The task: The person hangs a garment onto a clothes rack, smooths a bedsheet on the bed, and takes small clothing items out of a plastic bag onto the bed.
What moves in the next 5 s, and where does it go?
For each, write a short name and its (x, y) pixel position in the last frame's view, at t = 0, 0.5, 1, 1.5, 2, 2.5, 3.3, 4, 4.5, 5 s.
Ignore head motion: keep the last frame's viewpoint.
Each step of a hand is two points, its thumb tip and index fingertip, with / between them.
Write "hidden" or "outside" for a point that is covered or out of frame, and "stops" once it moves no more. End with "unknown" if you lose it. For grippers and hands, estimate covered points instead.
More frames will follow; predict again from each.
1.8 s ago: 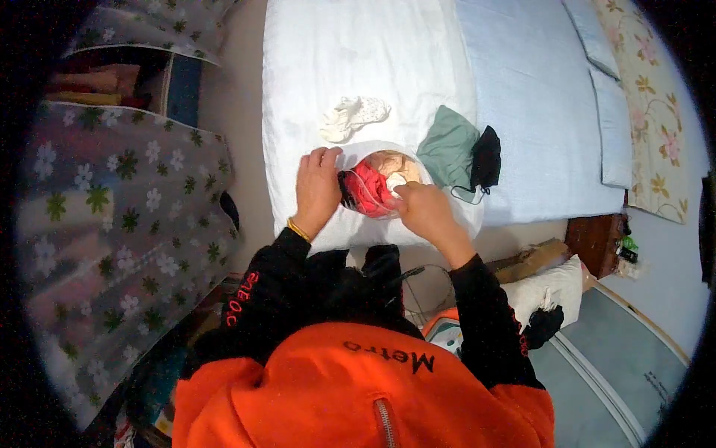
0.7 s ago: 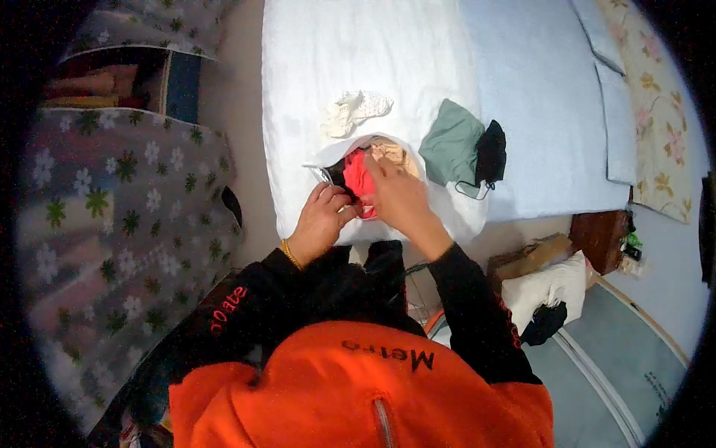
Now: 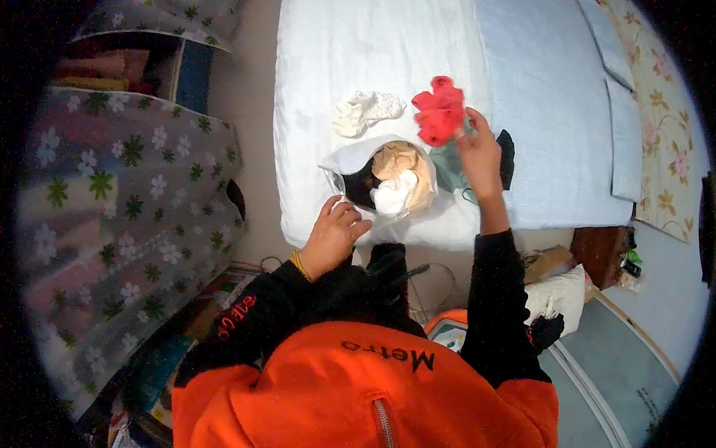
translucent white plastic zip bag: (378, 179) (384, 180) (384, 178) (384, 178) (390, 181) (402, 177) (395, 182) (397, 182) (397, 179) (392, 177)
red underwear: (439, 111) (411, 115) stops
small white garment: (394, 194) (394, 199) (462, 197) (427, 203) (433, 240) (452, 236) (456, 231) (447, 226) (438, 215) (449, 207)
peach-beige underwear: (399, 162) (399, 162) (399, 162) (399, 162) (424, 190) (389, 198) (317, 89) (377, 60) stops
left hand: (351, 233)/(368, 224) (367, 243)/(383, 236) (366, 242)/(380, 235) (365, 242)/(380, 235) (417, 197)/(416, 178) (339, 204)/(335, 190) (246, 102)/(281, 76) (387, 199)/(392, 189) (385, 160)/(387, 153) (365, 209)/(382, 199)
right hand: (462, 131)/(460, 120) (414, 203)/(405, 192) (472, 173)/(448, 158) (437, 204)/(438, 182) (436, 240)/(431, 222) (440, 243)/(439, 211) (440, 243)/(435, 220) (434, 238)/(430, 216) (428, 226)/(423, 204) (442, 221)/(439, 199)

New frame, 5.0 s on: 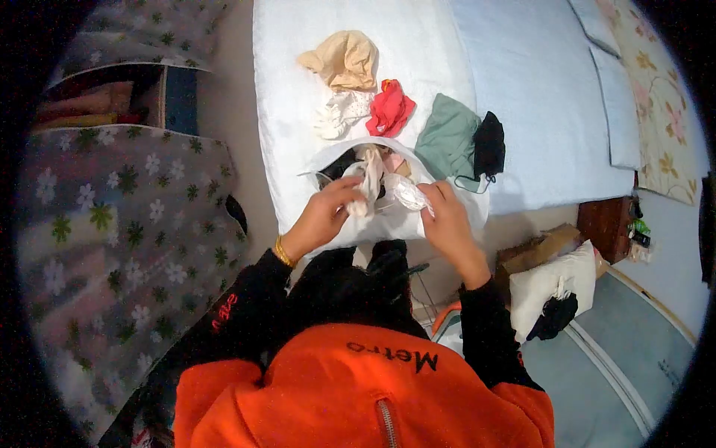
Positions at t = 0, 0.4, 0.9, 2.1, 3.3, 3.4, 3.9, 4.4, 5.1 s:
cream and black underwear: (366, 179) (339, 186) (305, 195) (332, 116) stops
bunch of pink and tan garments: (396, 164) (396, 164) hidden (386, 166) (371, 189) (374, 192) (307, 200) (238, 233) (315, 218)
left hand: (347, 208)/(362, 196) (304, 203)/(317, 188) (259, 204)/(282, 189) (377, 183)/(380, 172) (355, 219)/(366, 202) (355, 227)/(369, 210) (247, 209)/(253, 191) (199, 207)/(213, 196) (291, 197)/(297, 198)

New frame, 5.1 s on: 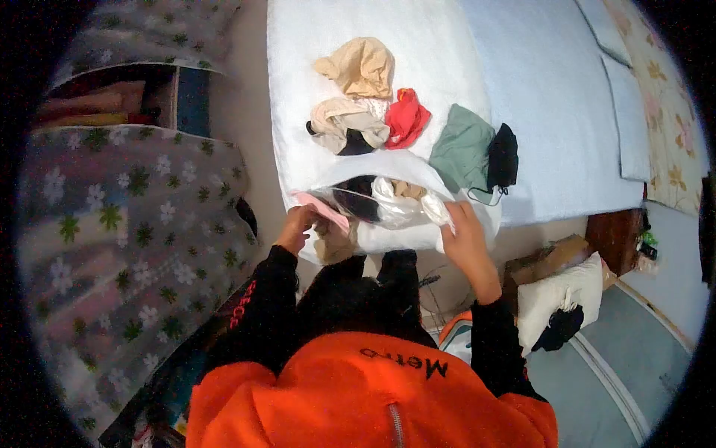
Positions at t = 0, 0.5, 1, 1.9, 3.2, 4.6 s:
translucent white plastic zip bag: (376, 188) (384, 187) (387, 199) stops
small white garment: (436, 211) (440, 217) (451, 140) hidden hidden hidden
cream and black underwear: (348, 125) (345, 117) (252, 84) outside (538, 330) (451, 406)
left hand: (305, 205)/(311, 206) (317, 143)/(318, 129) (253, 86)/(260, 88) (163, 187)/(218, 140) (503, 289)/(498, 224) (369, 287)/(394, 275)
right hand: (445, 225)/(446, 204) (449, 229)/(448, 207) (459, 156)/(463, 134) (481, 182)/(455, 165) (616, 225)/(583, 148) (558, 326)/(540, 262)

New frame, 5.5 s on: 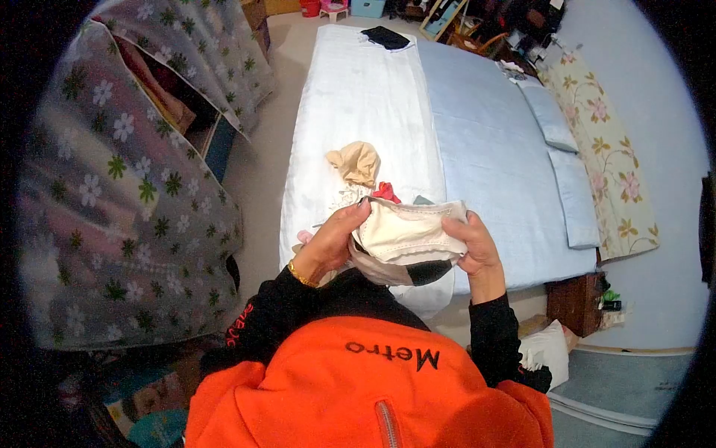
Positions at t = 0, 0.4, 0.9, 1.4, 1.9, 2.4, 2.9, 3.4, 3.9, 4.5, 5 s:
cream and black underwear: (407, 239) (408, 240) (414, 239) (410, 242) (408, 207) (394, 196) (366, 225) (376, 208) (396, 196) (388, 161) (374, 178)
left hand: (367, 201)/(387, 208) (374, 213)/(390, 213) (383, 213)/(392, 212) (377, 213)/(388, 212) (363, 191)/(372, 184) (396, 163)/(389, 135) (358, 200)/(366, 185) (328, 176)/(335, 165) (359, 161)/(369, 147) (318, 113)/(331, 111) (289, 171)/(300, 151)
right hand: (445, 218)/(436, 208) (456, 205)/(441, 205) (456, 211)/(444, 209) (449, 215)/(440, 210) (461, 202)/(466, 186) (397, 206)/(389, 192) (391, 198)/(376, 192) (427, 192)/(426, 197) (443, 171)/(436, 161) (464, 162)/(449, 148) (452, 200)/(441, 182)

